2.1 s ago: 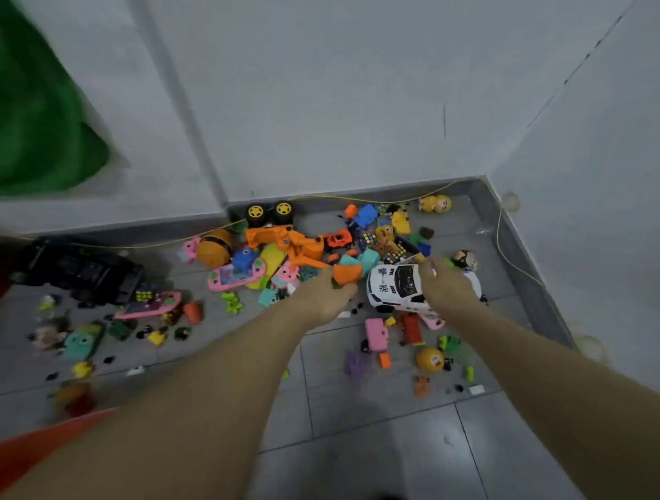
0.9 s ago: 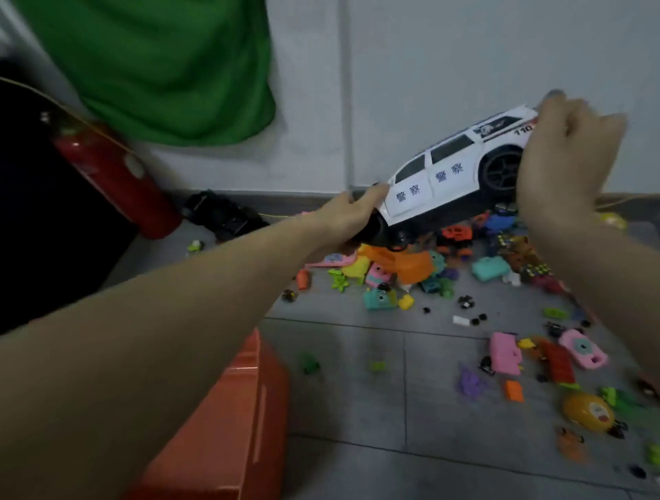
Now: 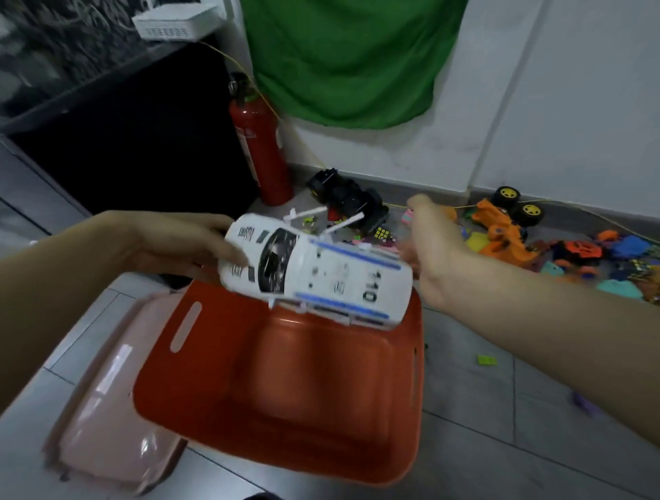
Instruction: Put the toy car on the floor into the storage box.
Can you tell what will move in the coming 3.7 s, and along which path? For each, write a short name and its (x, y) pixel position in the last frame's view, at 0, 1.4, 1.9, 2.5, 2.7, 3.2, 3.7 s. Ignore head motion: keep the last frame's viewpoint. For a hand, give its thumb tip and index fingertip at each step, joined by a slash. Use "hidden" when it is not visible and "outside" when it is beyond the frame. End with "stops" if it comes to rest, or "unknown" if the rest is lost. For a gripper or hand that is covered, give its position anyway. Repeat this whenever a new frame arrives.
white toy police car: (318, 272) (317, 331) (310, 322) stops
yellow and black toy truck: (349, 200) (349, 200) (349, 200) (349, 200) (348, 198) (349, 198) (355, 164)
left hand: (245, 269)/(260, 249) (269, 313)/(277, 288) (343, 211)/(338, 214) (334, 194)/(329, 196) (341, 197)/(329, 199) (356, 195)/(353, 203) (330, 172)/(334, 172)
right hand: (403, 198)/(395, 221) (333, 350)/(342, 349) (385, 235)/(382, 240) (387, 209)/(383, 215) (384, 201)/(377, 211) (389, 187)/(381, 197) (367, 104)/(360, 119)

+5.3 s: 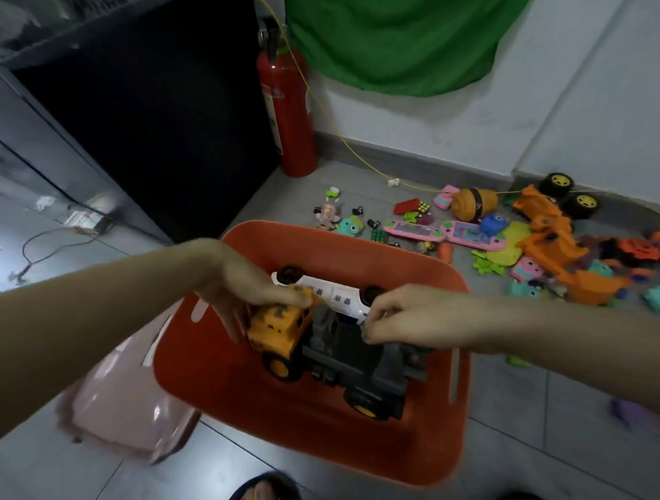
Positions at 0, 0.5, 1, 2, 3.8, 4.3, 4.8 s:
yellow and black toy truck: (332, 353) (337, 391) (299, 380) stops
orange toy excavator: (555, 235) (555, 235) (555, 235) (552, 227) hidden hidden (363, 350)
right hand: (362, 335)/(368, 340) (349, 391)/(359, 395) (448, 224)/(438, 235) (548, 238)/(543, 245) unknown

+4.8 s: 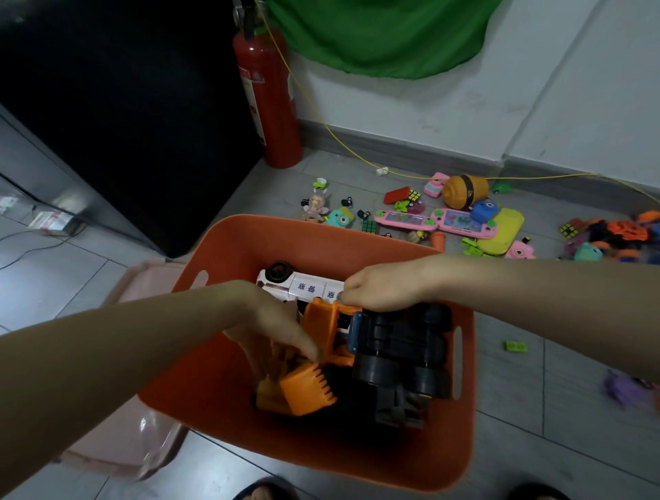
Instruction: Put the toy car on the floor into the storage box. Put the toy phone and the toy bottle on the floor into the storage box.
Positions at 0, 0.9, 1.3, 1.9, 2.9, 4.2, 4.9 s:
orange toy excavator: (361, 348) (336, 349) (334, 350) (348, 347) stops
pink toy game phone: (405, 220) (405, 220) (405, 220) (405, 220) (405, 220) (410, 243) (413, 182)
small orange toy bottle: (438, 240) (438, 240) (438, 240) (438, 240) (438, 240) (458, 253) (486, 217)
pink owl toy camera: (521, 249) (521, 249) (521, 249) (521, 249) (521, 249) (502, 267) (491, 278)
teal toy camera: (517, 282) (517, 282) (517, 282) (517, 282) (517, 282) (503, 290) (494, 305)
left hand: (315, 365)/(308, 347) (256, 376)/(261, 352) unknown
right hand: (336, 294)/(354, 310) (331, 306)/(356, 318) (328, 324)/(349, 328) (330, 287)/(346, 296) (489, 184)/(487, 192) (493, 275)/(502, 249) (488, 277)/(496, 266)

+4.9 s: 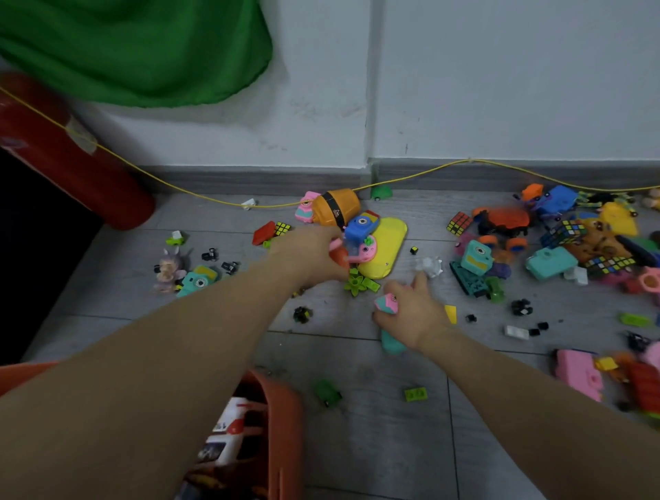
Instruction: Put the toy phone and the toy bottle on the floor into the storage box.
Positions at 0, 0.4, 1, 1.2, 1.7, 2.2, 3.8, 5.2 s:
pink toy game phone: (225, 240) (129, 181) (73, 460) stops
small orange toy bottle: (339, 256) outside outside outside hidden hidden hidden hidden
pink owl toy camera: (388, 303) (261, 172) outside stops
teal toy camera: (392, 339) (283, 216) outside stops
pink toy game phone: (357, 249) (357, 249) (357, 249) (357, 249) (357, 249) (357, 249) (344, 285) outside
yellow toy game phone: (384, 247) (384, 247) (384, 247) (384, 247) (384, 247) (382, 258) (366, 316) (155, 400)
blue toy camera: (360, 229) (360, 229) (360, 229) (360, 229) (360, 229) (355, 237) (382, 248) (179, 415)
left hand: (347, 273)/(341, 246) (119, 145)/(137, 132) (1, 388)/(26, 384) (121, 282)/(126, 279) (309, 303)/(293, 241) (302, 320)/(304, 266) (321, 306)/(329, 256) (58, 330)/(76, 332)
right hand: (374, 313)/(384, 294) (233, 155)/(244, 179) (101, 334)/(125, 329) (246, 281)/(257, 274) (340, 268)/(360, 217) (342, 270)/(358, 222) (365, 259)/(378, 247) outside/(57, 446)

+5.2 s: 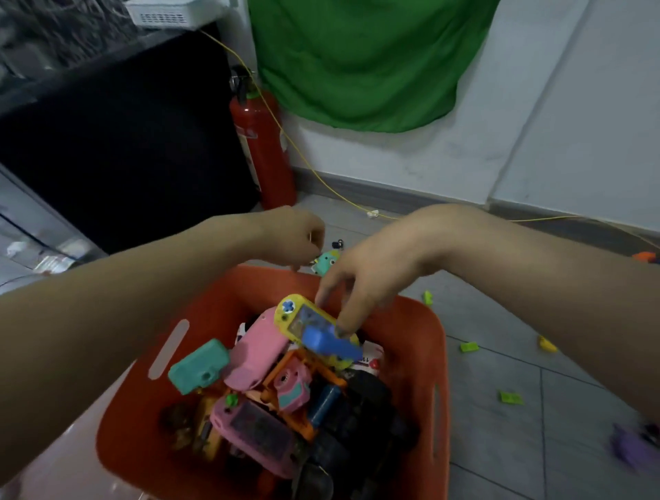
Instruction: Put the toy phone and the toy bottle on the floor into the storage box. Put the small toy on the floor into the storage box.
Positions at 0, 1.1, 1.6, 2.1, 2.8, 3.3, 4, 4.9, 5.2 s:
lime green building brick: (509, 397) (522, 404) hidden hidden hidden hidden hidden hidden hidden
small purple toy animal: (634, 448) (634, 448) (641, 450) (648, 452) outside hidden hidden hidden hidden
left hand: (307, 248)/(314, 253) (450, 380)/(443, 362) (482, 359)/(472, 333) (523, 384)/(515, 364) (619, 425)/(599, 417) outside outside outside outside
right hand: (337, 332)/(320, 310) (513, 398)/(521, 393) (614, 448)/(628, 442) (632, 438)/(639, 443) outside outside outside outside outside

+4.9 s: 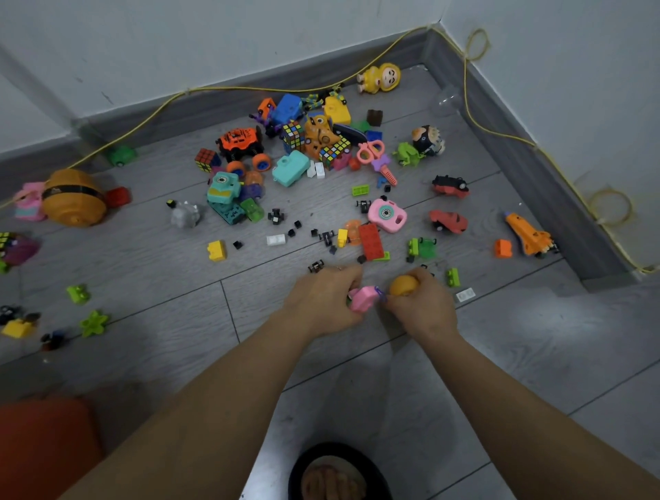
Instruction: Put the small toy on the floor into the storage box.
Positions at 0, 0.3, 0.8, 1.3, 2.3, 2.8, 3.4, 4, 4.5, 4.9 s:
small purple toy animal: hidden hidden hidden (329, 275) outside outside hidden hidden hidden hidden
round yellow-orange toy cup: (403, 286) (403, 283) (393, 274) (324, 247) outside outside outside hidden hidden hidden
pink boxy toy camera: (363, 299) (368, 295) (351, 292) (274, 261) outside outside hidden hidden hidden hidden
left hand: (365, 310)/(351, 290) (370, 313)/(365, 291) (355, 307)/(347, 298) (297, 268)/(288, 258) outside unknown
right hand: (382, 297)/(399, 282) (380, 293)/(401, 286) (368, 283)/(392, 273) (300, 258)/(315, 243) outside outside outside (339, 248)/(362, 214) (433, 290)/(460, 274) (409, 273)/(421, 252)

